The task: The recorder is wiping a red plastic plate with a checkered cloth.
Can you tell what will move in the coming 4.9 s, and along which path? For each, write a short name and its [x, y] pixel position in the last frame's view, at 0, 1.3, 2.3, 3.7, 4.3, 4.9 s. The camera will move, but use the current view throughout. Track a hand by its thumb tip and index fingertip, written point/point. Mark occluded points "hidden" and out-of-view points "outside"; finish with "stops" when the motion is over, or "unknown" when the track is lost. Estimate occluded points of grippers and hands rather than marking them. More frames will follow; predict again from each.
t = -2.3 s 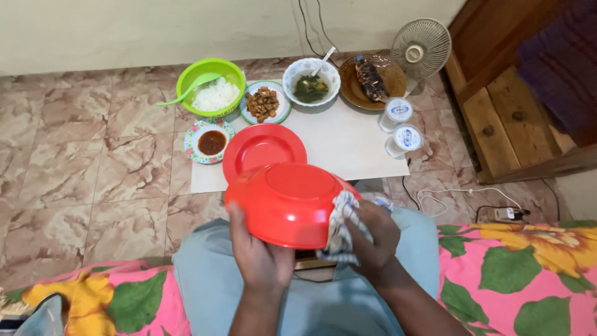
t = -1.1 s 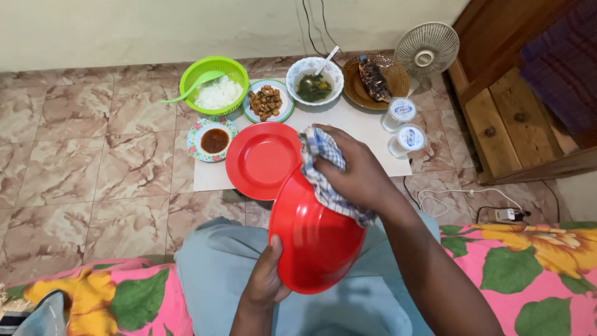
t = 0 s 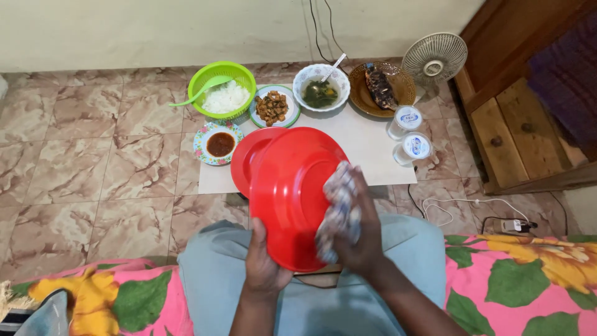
red plastic plate: [298, 198] [293, 195] [317, 201] [317, 222] [319, 225] [288, 177]
blue and white checkered cloth: [340, 211] [328, 196] [306, 202] [301, 204] [376, 188] [350, 234]
left hand: [253, 219]/[286, 192] [239, 217]/[279, 184] [275, 221]/[305, 201] [279, 231]/[302, 210] [249, 232]/[283, 205] [246, 235]/[256, 200]
right hand: [337, 223]/[347, 177] [326, 207]/[332, 157] [293, 226]/[294, 170] [301, 226]/[287, 168] [363, 175]/[357, 153] [358, 206]/[354, 192]

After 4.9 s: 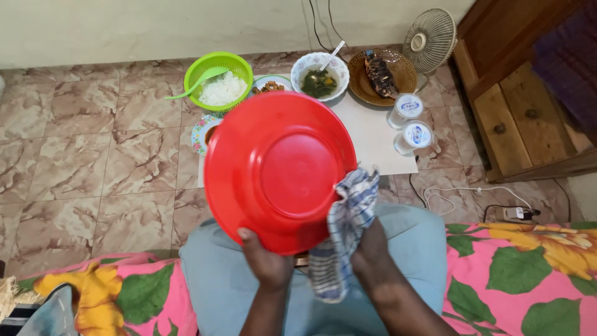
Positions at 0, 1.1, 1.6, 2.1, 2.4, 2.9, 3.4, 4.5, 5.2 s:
red plastic plate: [283, 173] [294, 158] [300, 183] [291, 172] [292, 175] [315, 173] [301, 186] [308, 171] [307, 171]
blue and white checkered cloth: [347, 229] [348, 221] [375, 209] [350, 221] [349, 221] [374, 217] [361, 222] [371, 213] [374, 216]
left hand: [241, 232]/[251, 196] [231, 211]/[243, 181] [215, 195]/[237, 175] [233, 211]/[246, 183] [242, 225]/[260, 195] [115, 231]/[125, 193] [133, 213]/[147, 183] [195, 220]/[204, 202] [195, 211]/[202, 194]
right hand: [355, 200]/[351, 186] [360, 195]/[348, 192] [377, 184]/[372, 180] [359, 197]/[349, 191] [356, 196]/[343, 191] [382, 188]/[377, 184] [370, 196]/[360, 194] [381, 190]/[366, 187] [385, 193]/[372, 188]

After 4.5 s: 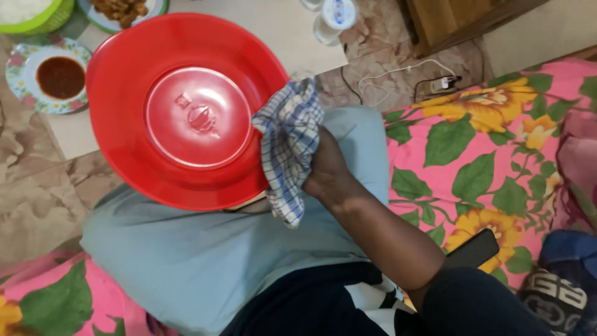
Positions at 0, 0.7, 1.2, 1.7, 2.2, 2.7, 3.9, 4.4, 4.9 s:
red plastic plate: [191, 112] [188, 113] [215, 114] [218, 109] [209, 106] [202, 110] [194, 105] [195, 141] [180, 149]
blue and white checkered cloth: [289, 145] [292, 148] [304, 153] [309, 151] [301, 148] [297, 148] [287, 145] [293, 152] [282, 164]
left hand: [58, 222]/[66, 191] [49, 213]/[55, 182] outside outside unknown
right hand: [295, 114]/[276, 113] [298, 116]/[282, 113] [305, 123]/[296, 116] [308, 120]/[306, 113] [303, 116]/[294, 106] [297, 109]/[294, 100] [289, 109]/[287, 95] [292, 120]/[293, 109] [278, 131]/[273, 117]

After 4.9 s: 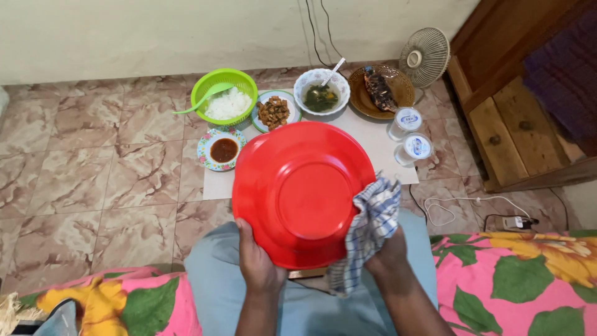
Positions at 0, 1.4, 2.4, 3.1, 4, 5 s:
red plastic plate: [305, 195] [311, 206] [297, 180] [303, 175] [298, 205] [312, 227]
blue and white checkered cloth: [369, 227] [380, 225] [349, 234] [355, 230] [348, 226] [296, 203]
left hand: [238, 221]/[260, 193] [243, 213]/[270, 191] [243, 228]/[260, 197] [262, 227]/[277, 201] [273, 238]/[301, 207] [277, 246]/[316, 228]
right hand: [373, 201]/[371, 191] [380, 205]/[375, 199] [366, 210]/[354, 200] [367, 208]/[357, 198] [349, 230]/[346, 217] [298, 228]/[294, 178]

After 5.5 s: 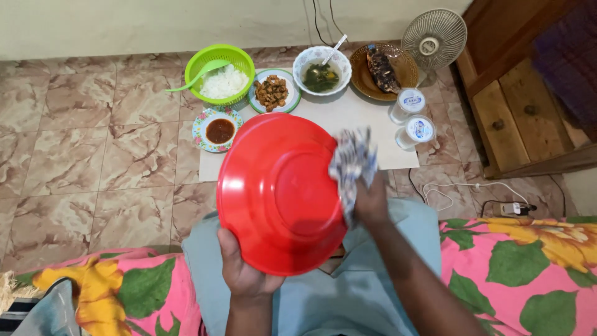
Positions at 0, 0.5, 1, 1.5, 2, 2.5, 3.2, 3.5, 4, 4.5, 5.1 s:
red plastic plate: [285, 194] [305, 204] [307, 186] [300, 190] [330, 231] [287, 187] [320, 217] [316, 226] [309, 144] [330, 127] [313, 159]
blue and white checkered cloth: [353, 168] [311, 202] [313, 219] [334, 200] [331, 170] [358, 204] [369, 177] [340, 188] [379, 181] [384, 184] [388, 184]
left hand: [218, 233]/[253, 191] [275, 229]/[305, 202] [273, 219]/[308, 198] [266, 217]/[306, 189] [302, 242]/[324, 224] [230, 222]/[255, 187] [286, 208]/[290, 226] [292, 203]/[299, 216] [233, 160]/[255, 145] [270, 171]/[274, 153] [233, 159]/[254, 141]
right hand: [351, 176]/[347, 153] [305, 218]/[315, 174] [307, 239]/[318, 194] [328, 212]/[351, 160] [324, 173]/[317, 145] [363, 179]/[355, 172] [361, 187]/[357, 160] [345, 212]/[326, 177] [385, 152]/[370, 142] [394, 157]/[382, 144] [395, 167]/[385, 158]

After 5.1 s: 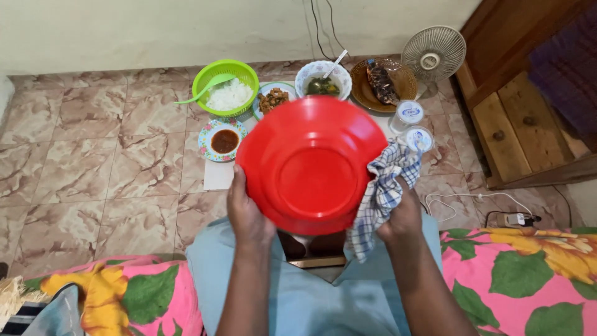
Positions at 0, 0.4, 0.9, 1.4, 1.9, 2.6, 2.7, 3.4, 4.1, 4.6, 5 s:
red plastic plate: [312, 165] [322, 139] [310, 174] [318, 146] [308, 159] [311, 159] [312, 152] [309, 155] [311, 153] [319, 163] [318, 164]
blue and white checkered cloth: [384, 189] [376, 194] [384, 193] [374, 196] [375, 196] [373, 199] [362, 205] [362, 207] [361, 203] [385, 195] [382, 197]
left hand: [235, 166]/[255, 149] [256, 187]/[275, 167] [236, 170]/[256, 154] [258, 192]/[272, 175] [237, 184]/[252, 160] [239, 190]/[248, 169] [248, 195]/[255, 172] [243, 193]/[252, 173] [257, 197]/[272, 174] [258, 190]/[274, 170] [253, 193]/[273, 172]
right hand: [391, 173]/[381, 164] [383, 172]/[372, 160] [390, 174]/[376, 165] [384, 173]/[372, 164] [383, 176]/[370, 165] [382, 181]/[368, 166] [376, 184]/[365, 169] [372, 185]/[363, 173] [373, 181]/[362, 167] [395, 174]/[391, 162] [392, 177]/[379, 169]

